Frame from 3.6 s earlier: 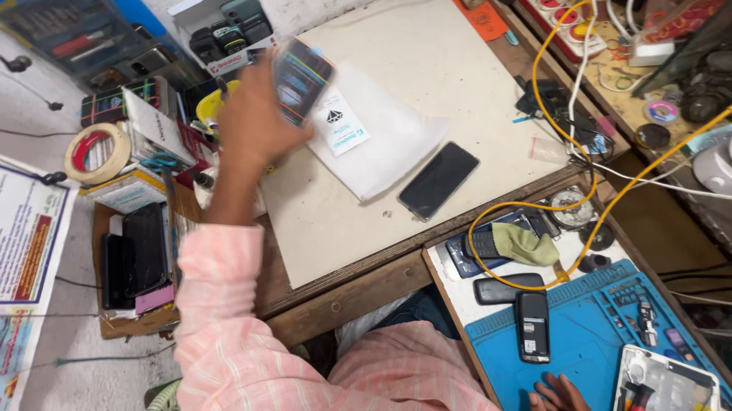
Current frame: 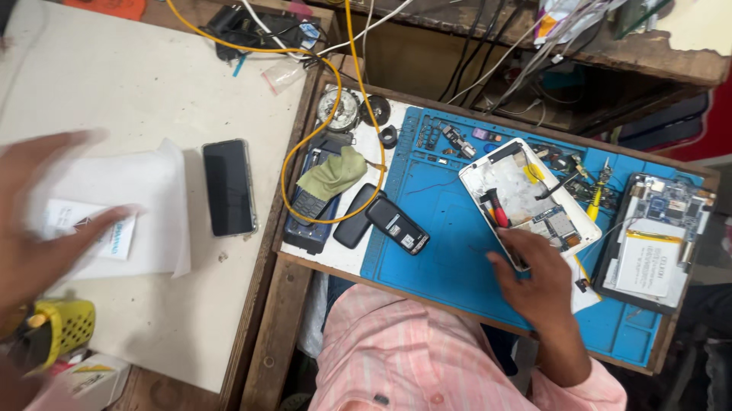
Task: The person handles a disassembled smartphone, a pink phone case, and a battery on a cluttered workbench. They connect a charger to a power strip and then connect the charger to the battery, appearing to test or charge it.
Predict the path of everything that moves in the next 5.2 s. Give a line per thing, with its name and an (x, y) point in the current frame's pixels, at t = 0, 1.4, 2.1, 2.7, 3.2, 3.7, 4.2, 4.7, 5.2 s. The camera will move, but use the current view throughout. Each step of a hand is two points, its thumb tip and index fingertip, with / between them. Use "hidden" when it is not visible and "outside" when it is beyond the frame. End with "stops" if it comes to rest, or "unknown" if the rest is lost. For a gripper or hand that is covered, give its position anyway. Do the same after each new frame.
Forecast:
black keypad phone with open back: (398, 225) (355, 189) stops
green cloth: (333, 174) (303, 147) (361, 167) (277, 208) (297, 161) (334, 144) (313, 150) stops
yellow cable with small taped board: (372, 196) (356, 149) (375, 156) (282, 166) (334, 178) (348, 177) (337, 175) stops
white tablet frame with circuit board: (530, 205) (526, 214) (526, 214) (526, 214) (526, 214) (526, 214) (513, 212) (515, 210) (544, 214)
left hand: (153, 221)/(95, 142) (313, 168)/(307, 155) (379, 186)/(366, 157) (283, 181)/(276, 186) (309, 175)/(293, 161) (341, 166)/(342, 148) (419, 220)/(422, 193) (434, 251)/(443, 225) (422, 247)/(430, 221)
right hand: (489, 253)/(501, 232) (366, 243)/(353, 215) (436, 255)/(435, 231) (431, 256)/(428, 229) (426, 248)/(424, 226) (438, 239)/(441, 221) (485, 250)/(511, 207) (482, 265)/(513, 215) (499, 279)/(532, 238)

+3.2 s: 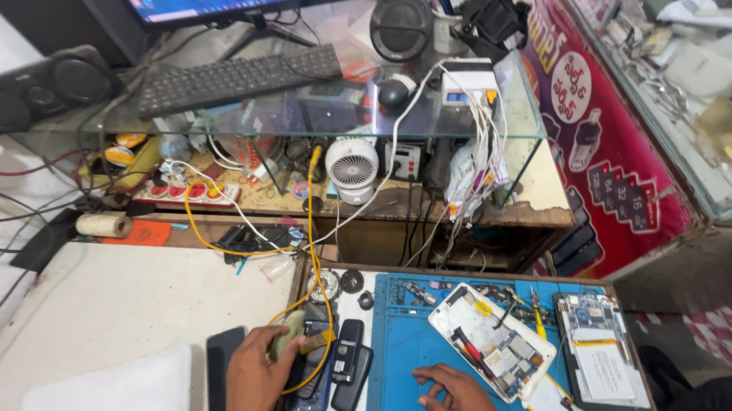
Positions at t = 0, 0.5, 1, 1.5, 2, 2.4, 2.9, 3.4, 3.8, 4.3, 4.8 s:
green cloth: (291, 328) (321, 307) (305, 314) stops
white tablet frame with circuit board: (492, 341) (492, 341) (484, 337) (479, 335) (494, 337) (547, 335) (536, 341) (442, 338) (404, 387) (368, 342) (379, 357)
white tablet back cover: hidden hidden hidden hidden (439, 323) (478, 335) (466, 331) (369, 323) outside (330, 391) (345, 402)
metal tweezers: hidden hidden hidden hidden hidden hidden hidden hidden (498, 367) (495, 362) (518, 334)
left hand: (299, 342)/(283, 331) (327, 328)/(326, 310) (408, 366)/(404, 337) (430, 395)/(431, 366) (417, 393)/(417, 363) (442, 366)/(439, 320) (444, 367)/(438, 325) (371, 371)/(361, 347) (344, 400)/(332, 353) (313, 365)/(290, 326) (329, 376)/(309, 335)
right hand: (423, 399)/(416, 375) (434, 387)/(431, 367) (481, 388)/(488, 336) (481, 402)/(489, 342) outside/(509, 359) (551, 402)/(572, 351) outside/(558, 359) (451, 401)/(447, 344) outside/(416, 385) (497, 393)/(502, 370) (541, 364)/(536, 348)

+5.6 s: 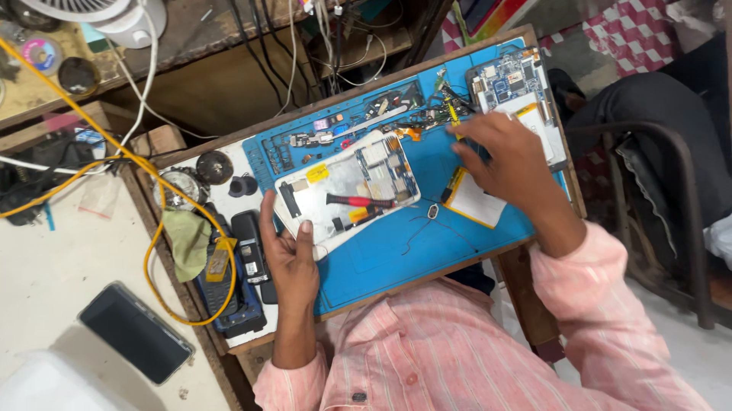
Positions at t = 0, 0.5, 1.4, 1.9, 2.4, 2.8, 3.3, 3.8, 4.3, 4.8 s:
white tablet frame with circuit board: (348, 190) (354, 183) (357, 177) stops
white tablet back cover: (332, 241) (341, 233) (296, 200) stops
red and black screwdriver: (358, 201) (366, 195) (383, 232) stops
small oval speaker with wires: (432, 211) (431, 212) (444, 221) (392, 217) (383, 224) (376, 212) (346, 206) (397, 224) (395, 223) (400, 228)
left hand: (308, 224)/(270, 193) (314, 217)/(276, 184) (435, 240)/(433, 206) (383, 231)/(383, 220) (369, 244)/(366, 241) (350, 238)/(356, 233) (366, 229)/(361, 213) (364, 242)/(369, 232) (376, 244)/(381, 237) (378, 243)/(383, 238)
right hand: (457, 149)/(455, 133) (435, 231)/(427, 213) (442, 231)/(434, 215) (457, 222)/(454, 208) (462, 238)/(461, 217) (464, 230)/(465, 226) (489, 200)/(487, 192) (420, 239)/(412, 234) (410, 227)/(405, 227) (412, 225)/(406, 221)

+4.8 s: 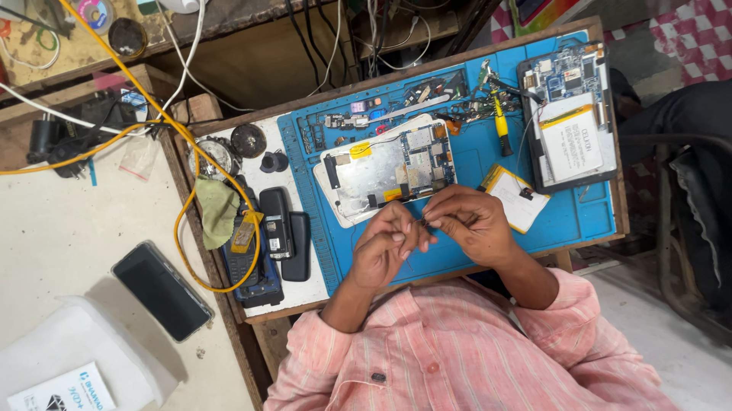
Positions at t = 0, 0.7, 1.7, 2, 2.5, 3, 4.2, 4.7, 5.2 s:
silver battery with yellow edges: (516, 198) (516, 198) (497, 186) (492, 181) (489, 215) (420, 231) (384, 229) (388, 226) (403, 206)
small oval speaker with wires: (424, 223) (428, 218) (388, 174) (390, 172) (388, 172) (388, 172) (388, 172) (388, 172) hidden
left hand: (400, 235)/(405, 230) (428, 227)/(426, 210) (382, 186)/(377, 176) (404, 195)/(385, 158) (485, 249)/(460, 180) (431, 230)/(420, 196) (414, 217)/(400, 182) (430, 203)/(412, 163) (377, 220)/(357, 168)
right hand: (436, 221)/(431, 216) (440, 221)/(438, 215) (466, 208)/(467, 203) (486, 206)/(488, 200) (569, 193)/(569, 193) (485, 199)/(493, 187) (471, 180)/(469, 176) (483, 178)/(471, 159) (440, 170)/(449, 134)

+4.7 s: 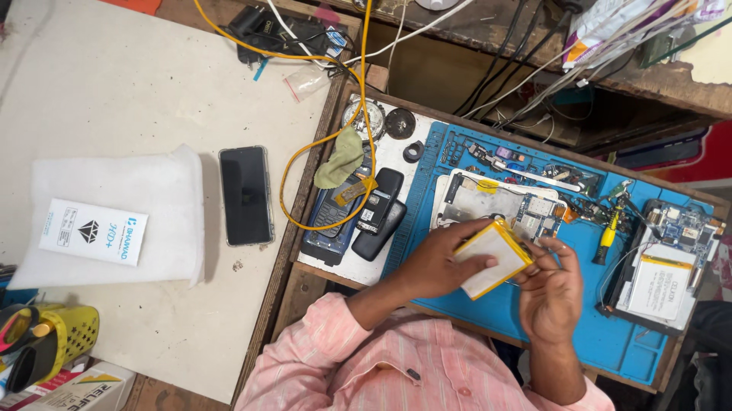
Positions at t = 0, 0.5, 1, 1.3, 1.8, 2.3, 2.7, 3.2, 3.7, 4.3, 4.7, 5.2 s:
left hand: (494, 265)/(494, 224) (446, 252)/(455, 199) outside outside outside outside outside outside outside outside (240, 36)/(231, 24) (268, 75)/(253, 63)
right hand: (548, 272)/(543, 250) (504, 244)/(532, 220) (497, 246)/(532, 215) (503, 254)/(536, 225) (497, 256)/(529, 229) (497, 255)/(527, 228) (499, 252)/(529, 225) (509, 250)/(538, 223) (509, 249)/(537, 223) (507, 249)/(535, 223) (505, 247)/(533, 220) (503, 242)/(532, 214)

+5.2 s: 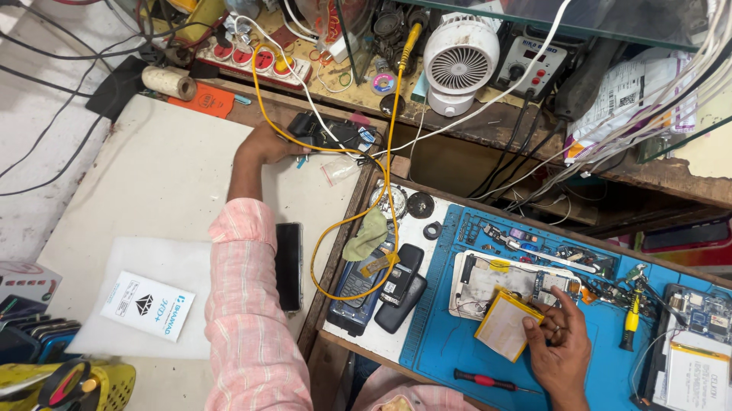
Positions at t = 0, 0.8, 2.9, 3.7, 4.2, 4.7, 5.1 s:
black charger with thin cable: (299, 126) (196, 165) hidden (258, 152) (256, 145) stops
black power adapter: (341, 135) (341, 135) (341, 135) (341, 135) (343, 131) (350, 135) (279, 53)
left hand: (305, 156)/(293, 146) (204, 173)/(192, 170) unknown
right hand: (528, 320)/(556, 291) (525, 318)/(553, 288) (516, 312)/(545, 282) (515, 314)/(543, 284) stops

